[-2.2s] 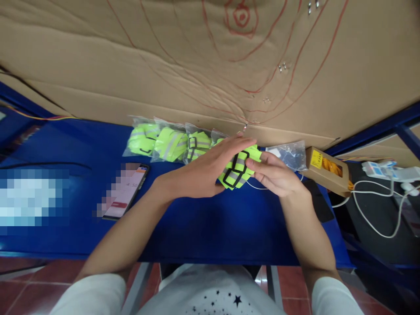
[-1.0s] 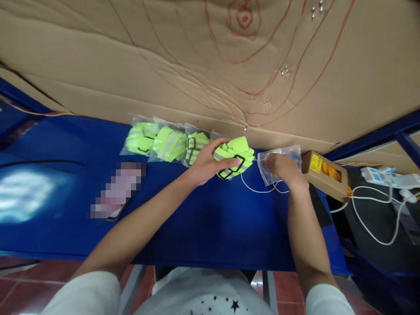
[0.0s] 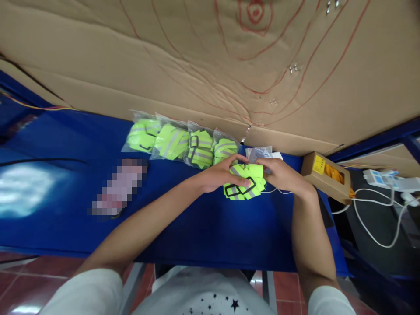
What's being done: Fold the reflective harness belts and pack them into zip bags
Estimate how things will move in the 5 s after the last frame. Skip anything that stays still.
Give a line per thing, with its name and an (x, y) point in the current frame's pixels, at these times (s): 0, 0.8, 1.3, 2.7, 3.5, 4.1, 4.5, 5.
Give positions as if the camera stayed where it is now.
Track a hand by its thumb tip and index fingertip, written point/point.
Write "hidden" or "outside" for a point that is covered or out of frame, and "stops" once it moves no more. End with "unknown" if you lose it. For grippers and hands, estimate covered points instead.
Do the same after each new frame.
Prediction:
neon yellow reflective harness belt: (245, 181) (235, 158) (238, 148) (242, 141) (239, 161) (234, 184) (218, 210) (209, 209)
clear plastic zip bag: (260, 157) (259, 136) (253, 105) (226, 104) (243, 162) (238, 176) (219, 205) (212, 204)
left hand: (251, 185)/(248, 162) (244, 154)/(233, 147) (240, 150)/(226, 139) (249, 155)/(249, 143) (270, 217)/(270, 213) (247, 166)/(243, 163) (227, 183)/(232, 184) (221, 183)/(226, 188)
right hand: (260, 171)/(255, 172) (254, 165)/(251, 166) (238, 162)/(238, 147) (249, 153)/(250, 142) (258, 151)/(260, 164) (265, 171)/(268, 149) (249, 189)/(241, 167) (247, 201)/(245, 198)

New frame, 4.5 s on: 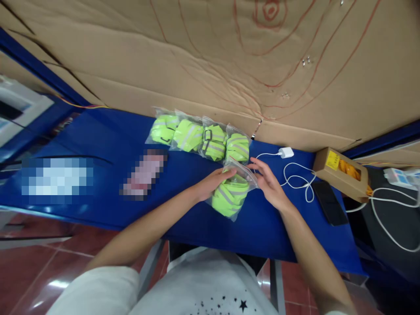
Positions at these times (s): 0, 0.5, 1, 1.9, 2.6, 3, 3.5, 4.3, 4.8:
neon yellow reflective harness belt: (230, 196) (223, 198) (222, 198) (223, 203) (225, 208) (225, 208) (225, 211) (226, 219) (227, 217)
clear plastic zip bag: (231, 191) (226, 193) (224, 193) (225, 197) (226, 203) (226, 203) (226, 205) (227, 216) (228, 215)
left hand: (239, 171)/(243, 175) (233, 171)/(238, 178) (224, 158)/(230, 164) (228, 161)/(234, 168) (236, 171)/(238, 172) (235, 170)/(237, 174) (236, 174)/(239, 177) (238, 181)/(239, 186) (240, 183)/(239, 187)
right hand: (260, 177)/(252, 159) (257, 190)/(255, 188) (248, 182)/(247, 177) (248, 182)/(251, 186) (248, 188)/(251, 190) (248, 186)/(251, 189) (246, 185)/(247, 188) (240, 186)/(241, 190) (242, 189)/(242, 190)

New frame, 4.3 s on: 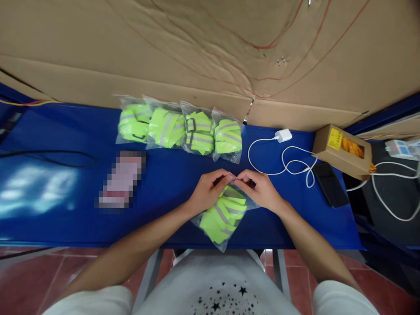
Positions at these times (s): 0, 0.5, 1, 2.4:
neon yellow reflective harness belt: (224, 216) (224, 215) (226, 210) (258, 141)
clear plastic zip bag: (224, 213) (225, 212) (226, 206) (258, 140)
left hand: (232, 177)/(235, 180) (234, 179)/(234, 182) (226, 170)/(229, 177) (220, 176)/(224, 166)
right hand: (235, 182)/(237, 185) (237, 185)/(238, 185) (239, 180)/(241, 183) (272, 144)/(273, 140)

